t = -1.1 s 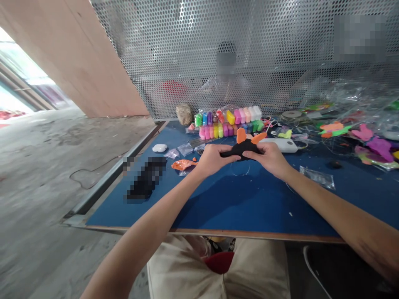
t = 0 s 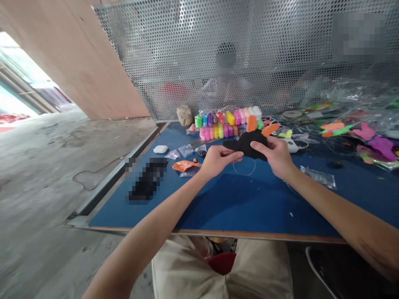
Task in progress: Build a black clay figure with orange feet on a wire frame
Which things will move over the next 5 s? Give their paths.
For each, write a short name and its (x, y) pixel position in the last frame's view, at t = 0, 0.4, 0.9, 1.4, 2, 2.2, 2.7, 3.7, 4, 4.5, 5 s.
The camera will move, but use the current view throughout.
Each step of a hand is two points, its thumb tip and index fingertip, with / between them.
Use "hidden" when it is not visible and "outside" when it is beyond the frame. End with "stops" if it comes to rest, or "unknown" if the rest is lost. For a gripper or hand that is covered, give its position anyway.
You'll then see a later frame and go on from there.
black clay figure with orange feet: (252, 145) (252, 148) (248, 152) (247, 152) (246, 152) (241, 147) (225, 160) (222, 162) (218, 157) (242, 158) (244, 181)
left hand: (243, 155)/(242, 158) (243, 155)/(240, 158) (240, 150)/(238, 148) (242, 150)/(239, 148) (242, 157)/(238, 158) (243, 152)/(237, 146) (213, 135)/(240, 145) (202, 133)/(236, 131) (192, 131)/(226, 126) (223, 146)/(228, 153) (221, 189)/(222, 172)
right hand: (252, 144)/(254, 146) (249, 148)/(250, 146) (248, 150)/(249, 151) (250, 148)/(251, 148) (246, 165)/(243, 148) (247, 155)/(243, 151) (241, 171)/(228, 156) (229, 197)/(228, 147) (239, 152)/(235, 151) (254, 155)/(255, 160) (261, 174)/(258, 168)

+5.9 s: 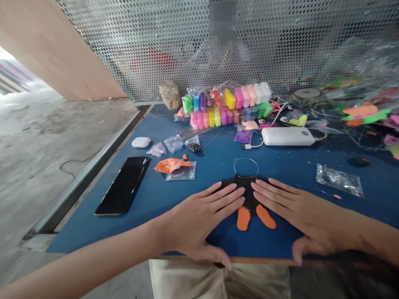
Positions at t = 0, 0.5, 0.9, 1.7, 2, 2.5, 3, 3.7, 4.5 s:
black clay figure with orange feet: (248, 194) (248, 189) (250, 195) (250, 195) (251, 194) (249, 197) (253, 197) (255, 205) (252, 196)
left hand: (234, 273)/(250, 201) (232, 275)/(254, 211) (251, 256)/(247, 185) (256, 262)/(250, 185) (256, 238)/(251, 182) (258, 231)/(252, 180) (261, 238)/(254, 182) (271, 255)/(277, 192) (202, 146)/(196, 144)
right hand: (288, 259)/(257, 199) (295, 275)/(257, 206) (286, 264)/(261, 186) (275, 256)/(252, 181) (256, 219)/(250, 172) (252, 232)/(247, 177) (256, 191)/(244, 171) (253, 156)/(249, 158) (262, 153)/(254, 151)

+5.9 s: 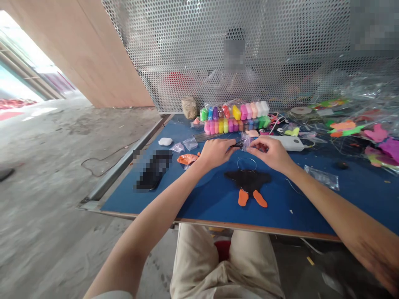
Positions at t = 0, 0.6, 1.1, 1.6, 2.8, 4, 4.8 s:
small clear bag of black pieces: (243, 144) (244, 142) (244, 142) (246, 146) (243, 153) (219, 149) (219, 149)
left hand: (237, 149)/(232, 150) (243, 149)/(241, 150) (240, 148)/(240, 144) (243, 147)/(242, 148) (242, 154)/(239, 155) (249, 154)/(252, 151) (248, 154)/(248, 155)
right hand: (248, 149)/(251, 149) (253, 147)/(253, 148) (253, 146)/(252, 148) (249, 149)/(249, 147) (245, 157)/(244, 155) (249, 153)/(241, 144) (252, 155)/(246, 155)

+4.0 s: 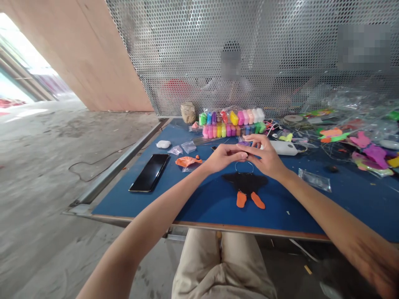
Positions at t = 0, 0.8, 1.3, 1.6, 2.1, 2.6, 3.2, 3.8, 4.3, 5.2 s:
left hand: (247, 156)/(250, 153) (246, 156)/(246, 157) (233, 150)/(239, 152) (243, 165)/(244, 165) (241, 168)/(239, 170) (240, 168)/(240, 170) (244, 174)/(245, 170) (248, 184)/(251, 178) (249, 181)/(255, 175) (249, 183)/(255, 177)
right hand: (247, 155)/(239, 147) (250, 157)/(244, 157) (258, 157)/(252, 157) (257, 166)/(252, 168) (254, 172)/(252, 175) (253, 175)/(252, 176) (250, 171)/(254, 169) (253, 176)/(255, 169) (252, 169)/(257, 169) (252, 171)/(257, 169)

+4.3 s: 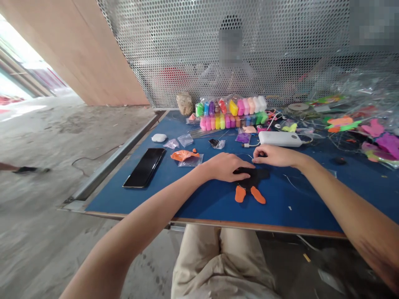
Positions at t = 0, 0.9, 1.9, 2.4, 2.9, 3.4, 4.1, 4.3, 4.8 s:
left hand: (248, 176)/(255, 169) (248, 177)/(255, 171) (245, 175)/(253, 174) (242, 153)/(246, 147) (246, 155)/(247, 154) (238, 164)/(238, 165) (228, 137)/(230, 135) (225, 134)/(232, 131) (230, 141)/(238, 140)
right hand: (251, 162)/(257, 162) (251, 164)/(257, 162) (250, 167)/(259, 155) (251, 151)/(251, 146) (248, 154)/(239, 146) (241, 163)/(234, 159) (263, 133)/(257, 131) (260, 138)/(248, 137) (246, 161)/(248, 159)

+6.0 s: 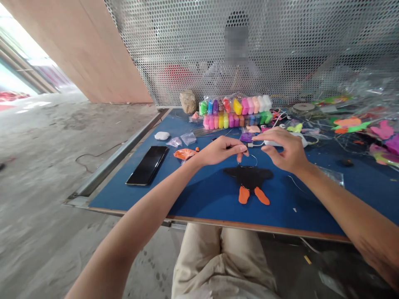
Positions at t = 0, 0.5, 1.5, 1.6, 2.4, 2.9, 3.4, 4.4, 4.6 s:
left hand: (249, 150)/(249, 157) (251, 161)/(253, 164) (251, 185)/(252, 183) (251, 189)/(253, 187) (248, 189)/(252, 191) (247, 189)/(250, 189) (245, 188)/(248, 188) (241, 189)/(238, 181) (242, 189)/(238, 181)
right hand: (260, 149)/(253, 141) (260, 148)/(254, 146) (259, 148)/(252, 149) (258, 149)/(252, 149) (256, 164)/(265, 170) (250, 190)/(264, 183) (247, 190)/(262, 182) (241, 188)/(259, 174) (244, 185)/(260, 174)

